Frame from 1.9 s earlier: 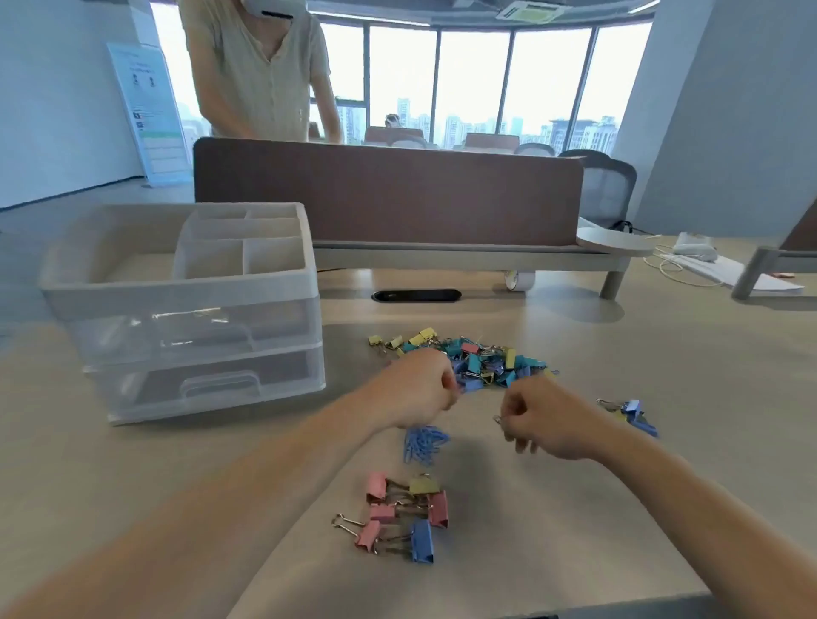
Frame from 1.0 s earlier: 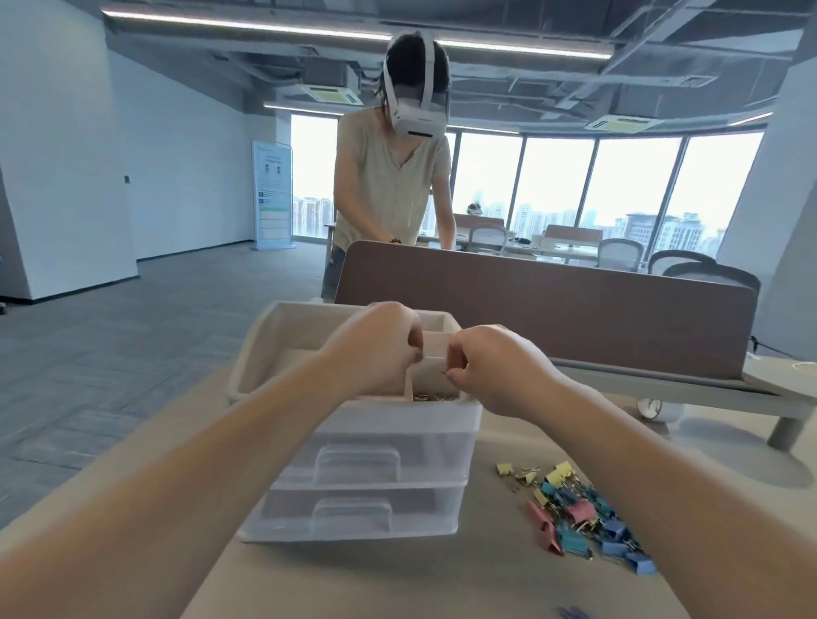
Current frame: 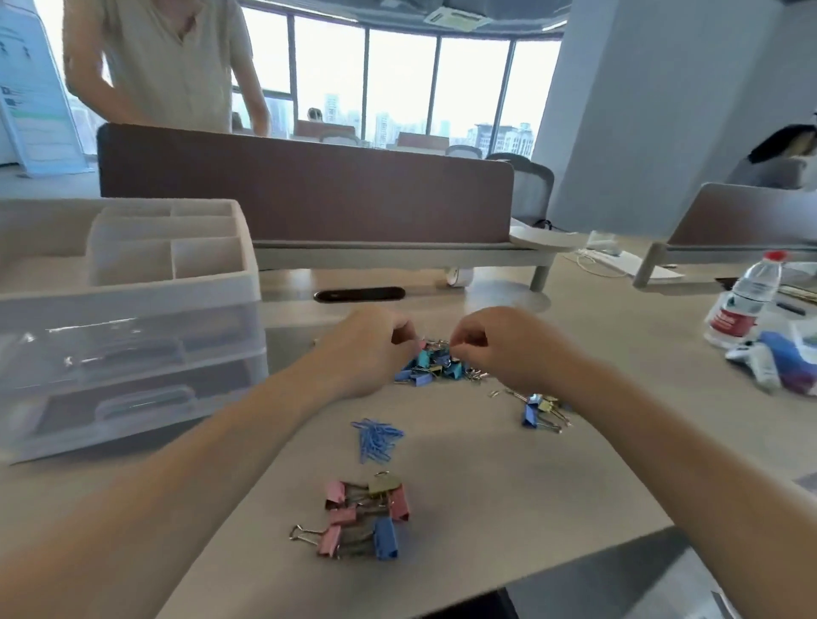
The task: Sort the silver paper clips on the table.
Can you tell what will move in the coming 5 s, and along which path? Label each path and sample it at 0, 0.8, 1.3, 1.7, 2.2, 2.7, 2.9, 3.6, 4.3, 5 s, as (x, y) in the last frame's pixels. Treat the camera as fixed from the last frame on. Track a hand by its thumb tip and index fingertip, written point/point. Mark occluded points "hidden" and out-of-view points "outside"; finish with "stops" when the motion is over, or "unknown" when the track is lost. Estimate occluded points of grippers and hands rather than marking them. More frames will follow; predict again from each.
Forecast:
small pinch of paper clips: hidden hidden hidden hidden (382, 413) (368, 400) (365, 398) (321, 318) (228, 301) (135, 284)
left hand: (422, 337)/(413, 352) (376, 454)/(380, 419) (377, 439)/(376, 423) (377, 429)/(378, 425) (370, 412)/(378, 415) (370, 402)/(363, 408) (366, 403)/(359, 409) (322, 323)/(316, 330) (135, 256)/(148, 264) (113, 240)/(142, 242)
right hand: (451, 345)/(453, 353) (375, 465)/(392, 433) (385, 438)/(389, 426) (395, 428)/(396, 427) (391, 422)/(389, 420) (392, 414)/(393, 415) (390, 414)/(390, 417) (359, 339)/(365, 342) (197, 255)/(199, 261) (162, 241)/(160, 251)

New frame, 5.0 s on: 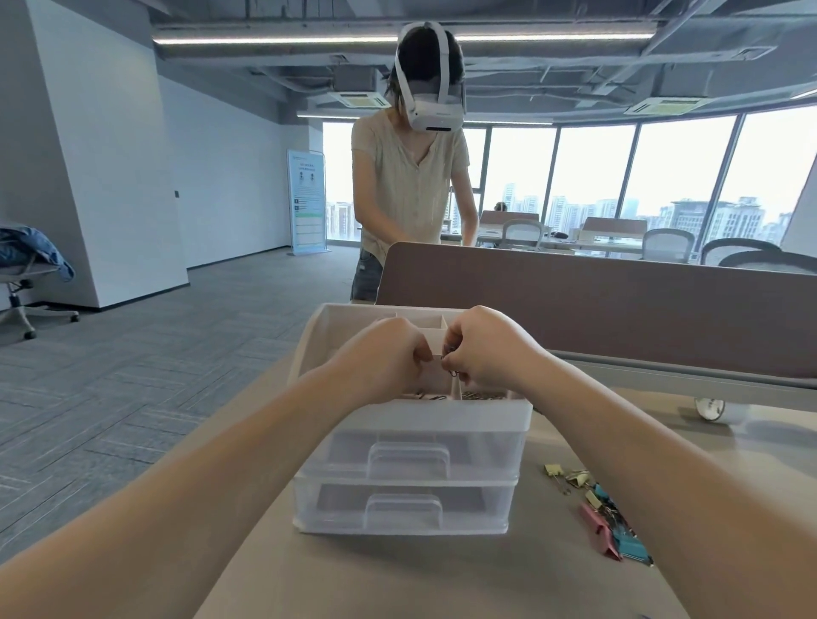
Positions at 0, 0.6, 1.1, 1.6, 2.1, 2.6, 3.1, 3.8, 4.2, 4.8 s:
bunch of blue paper clips: outside outside outside outside outside outside outside outside (665, 613) (664, 605)
left hand: (416, 355)/(432, 355) (468, 372)/(467, 379) (619, 595)/(615, 597) outside/(654, 607) outside outside/(661, 616) outside outside (665, 615)/outside (647, 600)/(657, 616)
right hand: (452, 359)/(449, 368) (489, 373)/(482, 377) (699, 592)/(697, 603) outside outside outside outside outside outside (666, 618)/outside

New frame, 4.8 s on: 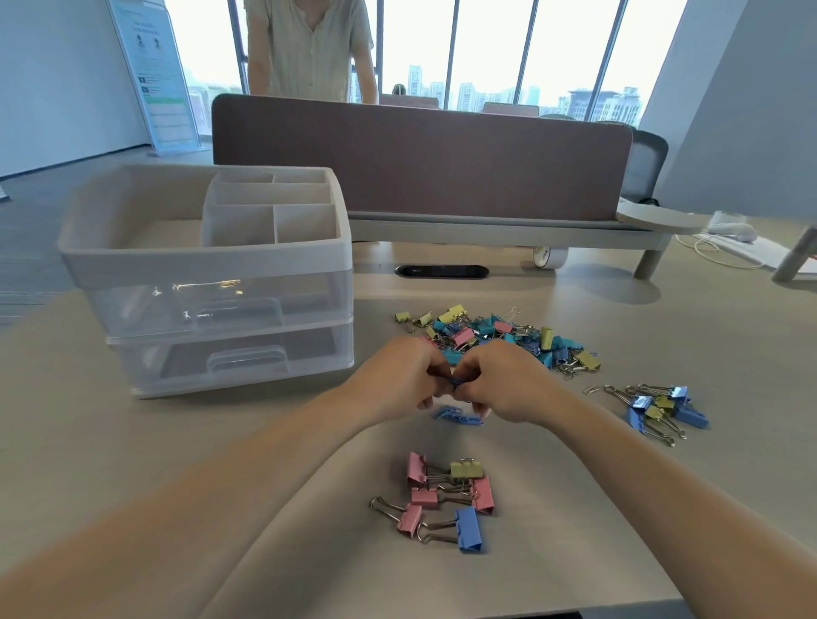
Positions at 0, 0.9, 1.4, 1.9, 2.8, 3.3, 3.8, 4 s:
bunch of blue paper clips: (454, 382) (237, 216) (238, 240) stops
few blue paper clips: (451, 415) (451, 415) (451, 415) (451, 415) (451, 413) (444, 387) (437, 383) (434, 385)
few blue paper clips: (470, 421) (470, 421) (470, 421) (470, 421) (460, 419) (454, 418) (458, 413) (451, 416)
right hand: (454, 390)/(455, 395) (250, 216)/(249, 213) (284, 199)/(282, 210) (469, 386)/(467, 384) (467, 414)/(470, 417) (466, 413)/(465, 415) (468, 406)/(468, 407) (460, 411)/(459, 412)

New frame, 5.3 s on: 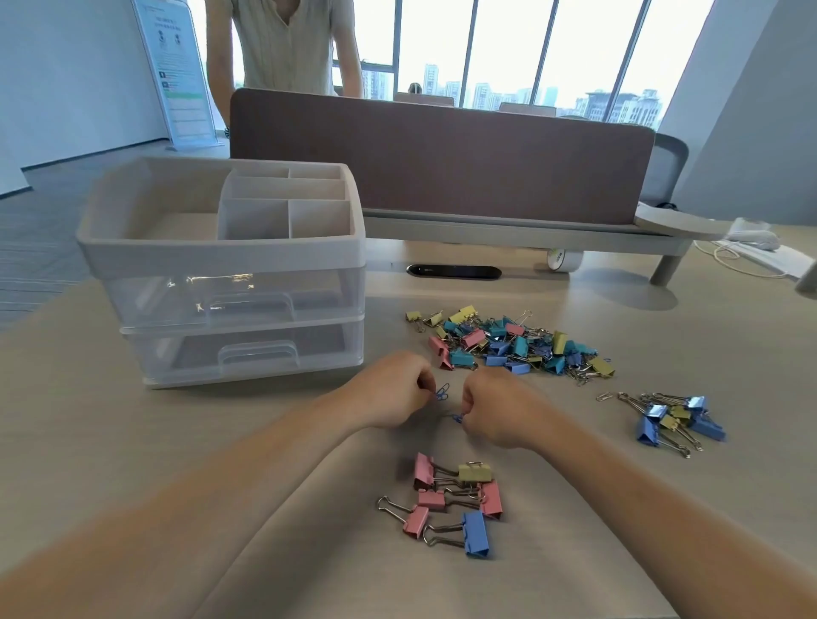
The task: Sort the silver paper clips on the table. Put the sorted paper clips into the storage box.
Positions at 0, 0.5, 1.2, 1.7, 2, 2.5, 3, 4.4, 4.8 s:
few blue paper clips: (442, 393) (379, 282) hidden hidden hidden hidden hidden hidden hidden
few blue paper clips: (458, 417) (415, 283) (261, 199) hidden hidden hidden hidden hidden hidden
left hand: (431, 386)/(435, 391) (372, 283)/(367, 293) (228, 179)/(237, 190) (217, 178)/(214, 192) (262, 187)/(257, 210) (536, 353)/(525, 376) (597, 370)/(593, 378) (559, 349)/(562, 353) (564, 364)/(568, 348)
right hand: (465, 415)/(468, 415) (428, 289)/(432, 296) (270, 203)/(279, 204) (268, 212)/(273, 223) (315, 214)/(324, 231) (604, 386)/(619, 407) (653, 391)/(646, 394) (623, 375)/(616, 363) (610, 371)/(587, 354)

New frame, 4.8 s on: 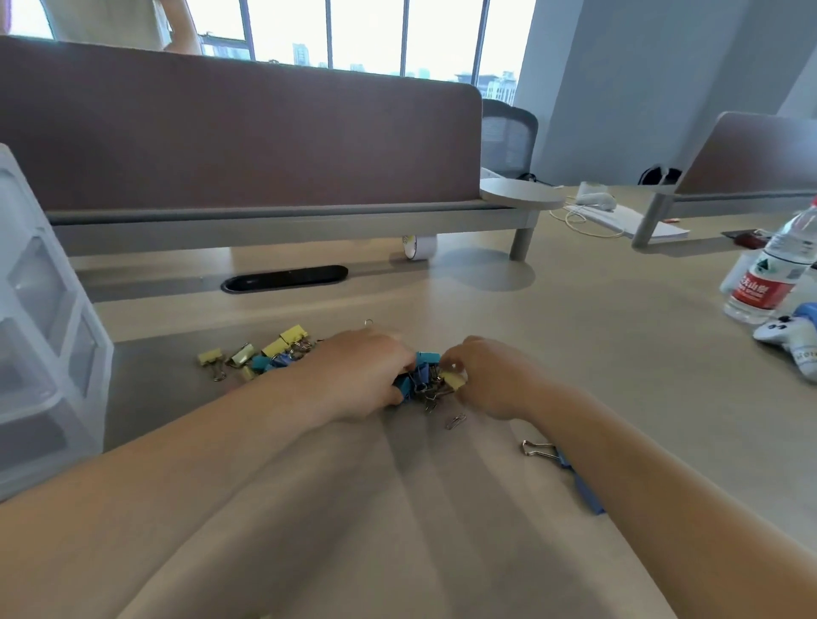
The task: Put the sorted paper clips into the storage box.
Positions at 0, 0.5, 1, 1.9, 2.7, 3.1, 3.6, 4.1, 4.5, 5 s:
yellow binder clip: (453, 379) (469, 381) (517, 391) (562, 412) stops
teal binder clip: (403, 387) (404, 390) (451, 393) (537, 399) hidden hidden (531, 420) stops
yellow binder clip: (403, 360) (403, 360) (403, 360) (403, 360) (401, 358) (404, 354) (437, 324) (449, 339) (465, 346) (482, 343)
teal binder clip: (429, 360) (429, 360) (429, 360) (429, 360) (426, 357) (421, 365) (456, 330) (476, 341) (484, 350) hidden
left hand: (404, 390)/(410, 365) (396, 393)/(405, 372) (438, 372)/(430, 354) (545, 404)/(540, 378) (394, 366)/(403, 348) (406, 355)/(401, 353) (443, 314)/(437, 321) (445, 329)/(450, 318) (454, 330)/(463, 316) (456, 347)/(460, 341)
right hand: (462, 382)/(438, 364) (472, 384)/(463, 368) (514, 397)/(515, 385) (560, 379)/(560, 375) (425, 362)/(410, 345) (418, 366)/(424, 362) (459, 324)/(461, 333) (483, 327)/(484, 336) (487, 333)/(482, 331) (472, 351)/(470, 337)

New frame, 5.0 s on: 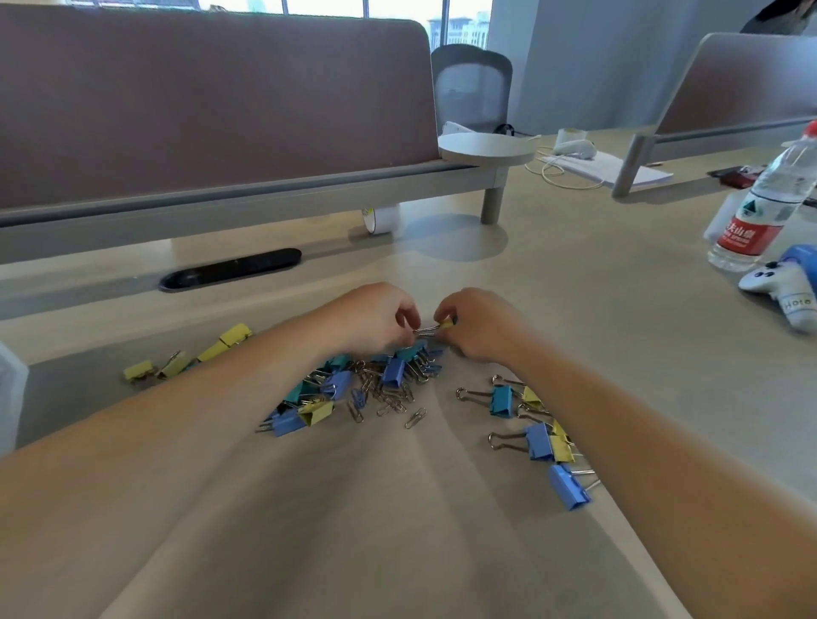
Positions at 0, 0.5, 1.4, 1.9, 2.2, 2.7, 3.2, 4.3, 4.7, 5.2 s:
teal binder clip: (411, 351) (411, 351) (411, 349) (406, 350) (387, 326) (423, 362) (461, 399) stops
blue binder clip: (393, 371) (393, 371) (393, 371) (393, 371) (393, 371) (393, 371) (393, 371) (448, 360) stops
left hand: (414, 333)/(420, 325) (404, 353)/(421, 327) (402, 354)/(408, 335) (394, 351)/(401, 346) (386, 330)/(387, 323) (473, 381)/(474, 371) (393, 342)/(400, 348) (358, 363)/(390, 358) (360, 369)/(375, 364) (359, 374)/(383, 368)
right hand: (435, 333)/(434, 317) (475, 342)/(482, 336) (425, 339)/(420, 328) (413, 345)/(409, 331) (408, 343)/(407, 340) (498, 359)/(500, 358) (457, 364)/(458, 373) (435, 370)/(449, 353) stops

